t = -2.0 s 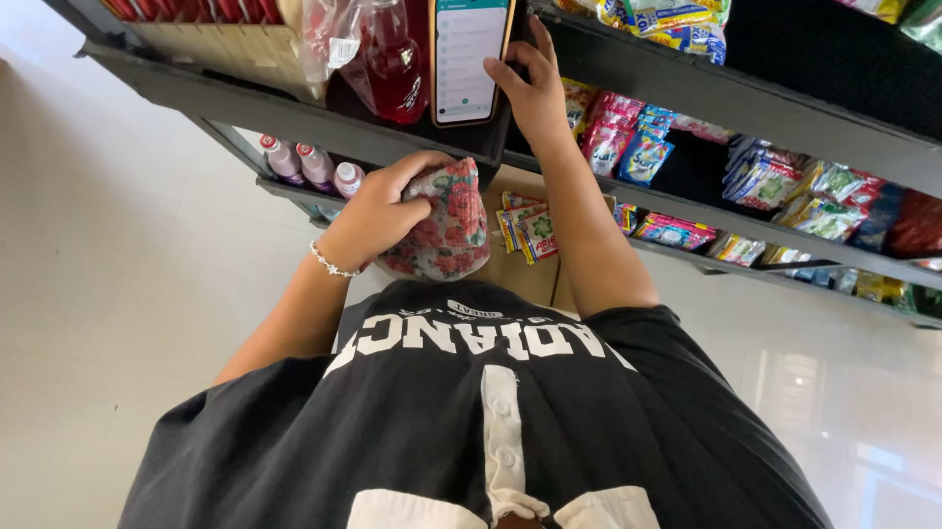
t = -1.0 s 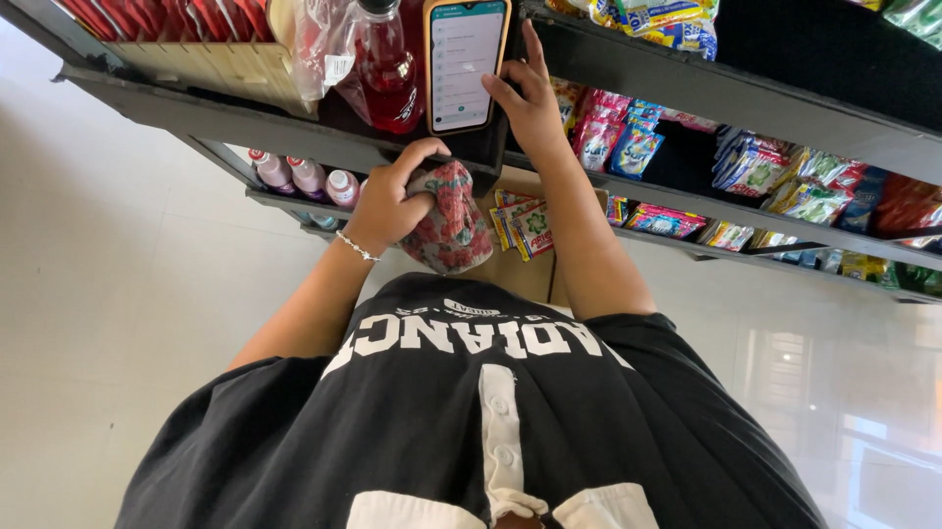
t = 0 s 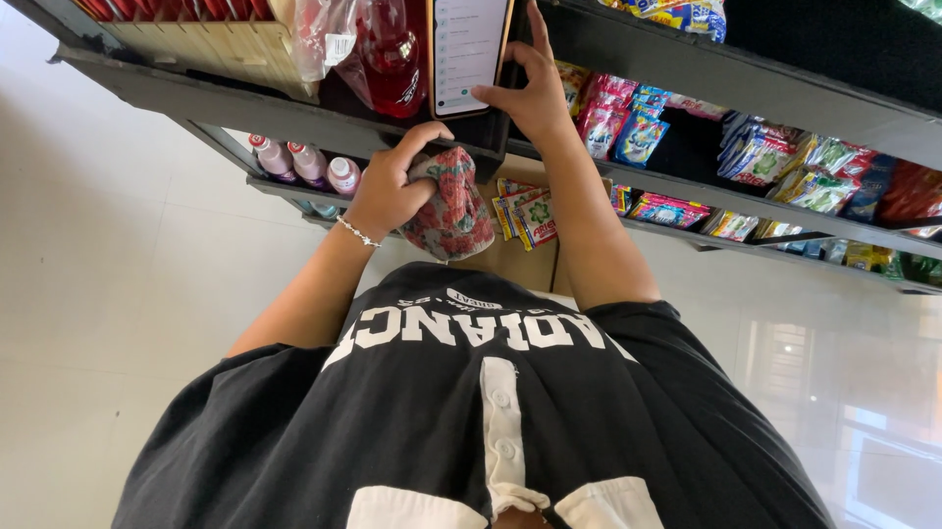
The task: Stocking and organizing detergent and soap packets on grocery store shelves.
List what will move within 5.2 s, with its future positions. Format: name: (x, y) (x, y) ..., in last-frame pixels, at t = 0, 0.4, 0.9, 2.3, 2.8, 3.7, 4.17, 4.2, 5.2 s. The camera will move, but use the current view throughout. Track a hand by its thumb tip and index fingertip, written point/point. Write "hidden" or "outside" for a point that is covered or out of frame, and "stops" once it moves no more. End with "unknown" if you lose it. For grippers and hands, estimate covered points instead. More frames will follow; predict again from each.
floral cloth: (450, 207) (453, 205) (455, 204) (559, 244) (561, 268) (517, 260) (521, 255) stops
Ariel detergent packet: (536, 219) (536, 219) (536, 219) (536, 219) (536, 219) (510, 234) (500, 246) (500, 246) (516, 214)
Ariel detergent packet: (511, 213) (511, 213) (511, 213) (511, 213) (511, 213) (511, 213) (511, 213) (511, 213) (522, 191)
left hand: (425, 180)/(444, 132) (429, 178)/(445, 133) (428, 181)/(446, 131) (552, 246)/(536, 231) (558, 260)/(553, 254) (513, 262)/(500, 248) (515, 254)/(502, 244) (514, 254)/(502, 245) (522, 255)/(509, 245)
right hand: (477, 88)/(493, 69) (492, 50)/(491, 42) (482, 95)/(496, 58) (563, 232)/(553, 231) (573, 269)/(568, 277) (519, 236)/(530, 221) (511, 247)/(517, 239) (511, 246)/(515, 242) (520, 217)/(528, 205)

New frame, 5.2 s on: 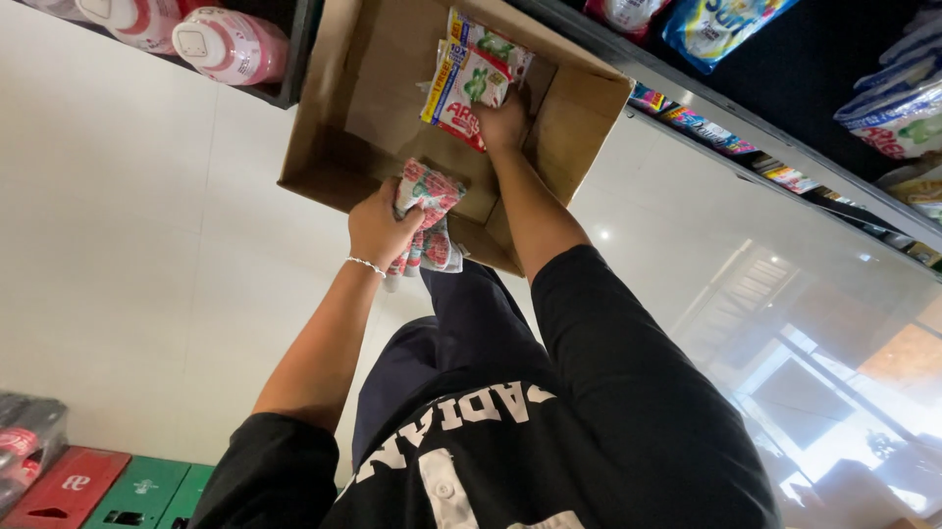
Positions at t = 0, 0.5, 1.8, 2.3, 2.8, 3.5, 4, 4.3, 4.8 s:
floral cloth: (427, 210) (341, 263) outside outside outside outside outside outside outside
Ariel detergent packet: (467, 97) (472, 225) outside outside hidden outside outside outside outside
Ariel detergent packet: (493, 51) hidden outside outside outside outside outside outside outside
left hand: (419, 209)/(405, 183) (420, 331)/(354, 272) outside outside outside outside outside outside outside
right hand: (473, 105)/(493, 84) (490, 199)/(467, 187) outside outside outside outside outside outside outside

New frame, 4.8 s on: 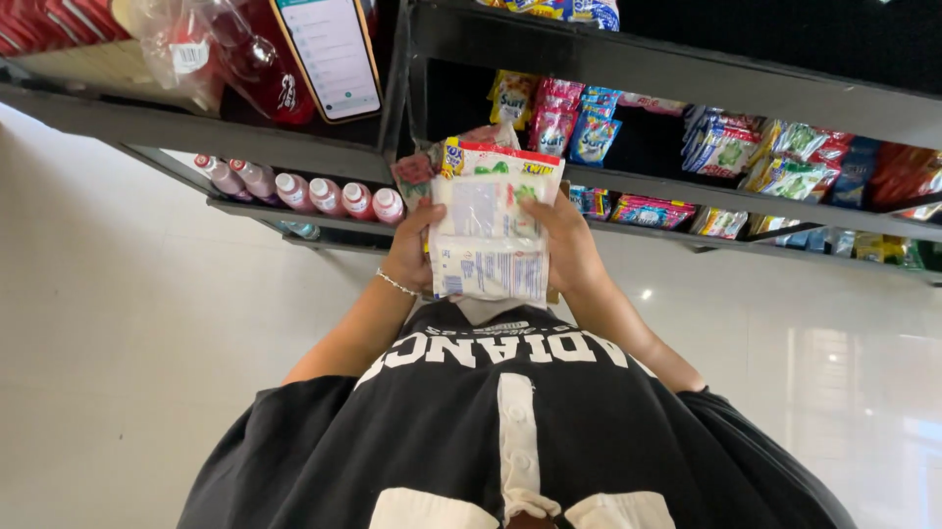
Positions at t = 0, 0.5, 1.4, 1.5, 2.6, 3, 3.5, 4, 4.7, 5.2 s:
floral cloth: (422, 179) (451, 152) (471, 147) (470, 135) (427, 176) (439, 162) (470, 137) (538, 155) (524, 255) (562, 167)
Ariel detergent packet: (497, 165) (512, 132) (512, 128) (514, 120) (463, 163) (499, 158) (579, 143) (597, 178) (505, 183) (621, 166)
Ariel detergent packet: (492, 235) (535, 204) (544, 201) (543, 203) outside hidden hidden hidden hidden hidden
left hand: (437, 210)/(469, 199) (487, 172)/(512, 161) (511, 174)/(502, 158) (508, 164)/(494, 146) (443, 169)/(432, 156) (455, 163)/(466, 156) (484, 165)/(472, 131) (597, 213)/(580, 132) (456, 186)/(499, 171) (599, 231)/(600, 168)
right hand: (529, 200)/(511, 182) (565, 209)/(549, 199) (581, 183)/(543, 183) (579, 186)/(541, 188) outside (563, 129)/(504, 136) (640, 131)/(591, 119) (574, 167)/(524, 165) (545, 173)/(582, 111) (617, 153)/(562, 133)

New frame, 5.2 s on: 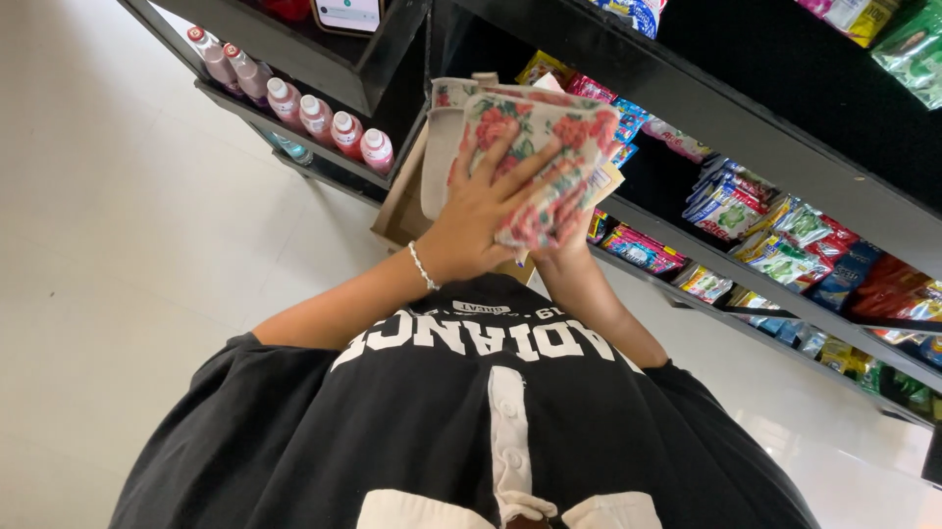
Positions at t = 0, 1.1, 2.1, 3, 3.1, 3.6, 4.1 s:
floral cloth: (527, 159) (458, 140) (413, 179) (460, 263) (463, 267) (468, 254) (388, 228)
Ariel detergent packet: (596, 184) (518, 183) hidden hidden hidden hidden hidden
Ariel detergent packet: (490, 188) (490, 188) (490, 188) (481, 204) (470, 204) (458, 196) (502, 207)
left hand: (544, 238)/(565, 174) (478, 165)/(481, 121) (420, 181)/(420, 170) (473, 264)/(460, 257) (474, 265)/(462, 259) (480, 255)/(470, 248) (427, 238)/(418, 231)
right hand: (596, 168)/(551, 130) (600, 172)/(524, 167) unknown

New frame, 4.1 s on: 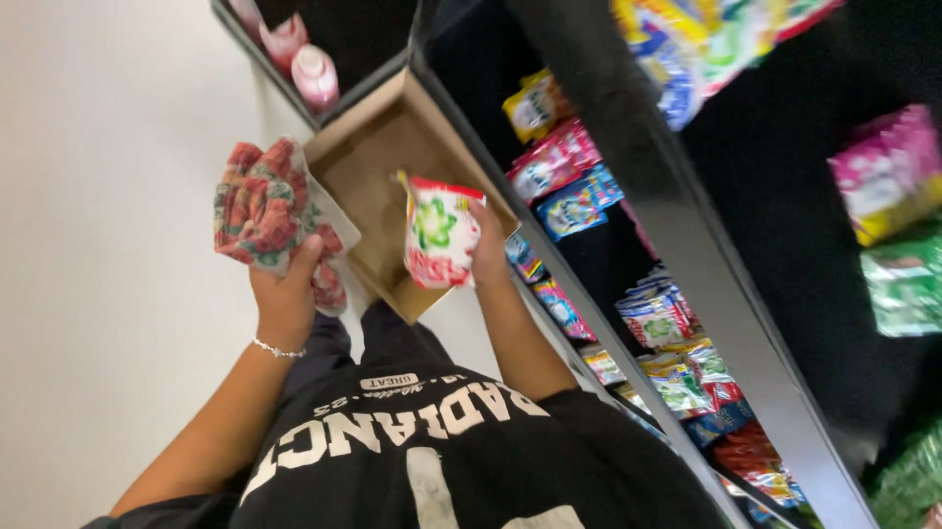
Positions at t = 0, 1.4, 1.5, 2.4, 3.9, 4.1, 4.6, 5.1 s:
floral cloth: (274, 210) (435, 506) (423, 514) (453, 279) outside outside outside hidden
Ariel detergent packet: (443, 232) (446, 459) (434, 505) (528, 389) hidden hidden hidden hidden
left hand: (321, 245)/(316, 229) (414, 368)/(484, 374) (403, 401)/(494, 379) (430, 334)/(481, 272) outside outside outside unknown
right hand: (472, 205)/(453, 202) (552, 409)/(612, 386) (504, 447)/(620, 464) (563, 362)/(539, 309) outside outside outside unknown

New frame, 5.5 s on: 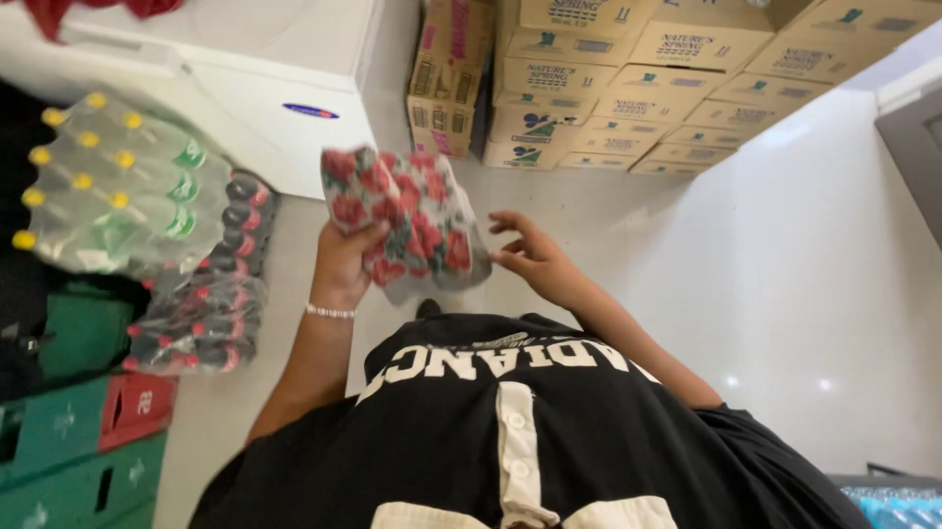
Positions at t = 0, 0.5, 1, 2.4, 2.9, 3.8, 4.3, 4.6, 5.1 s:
floral cloth: (405, 217) (470, 23) outside outside outside outside outside outside outside
left hand: (388, 233)/(381, 206) outside outside outside outside outside outside outside outside
right hand: (500, 260)/(493, 224) (616, 103)/(612, 99) outside outside outside outside outside outside outside

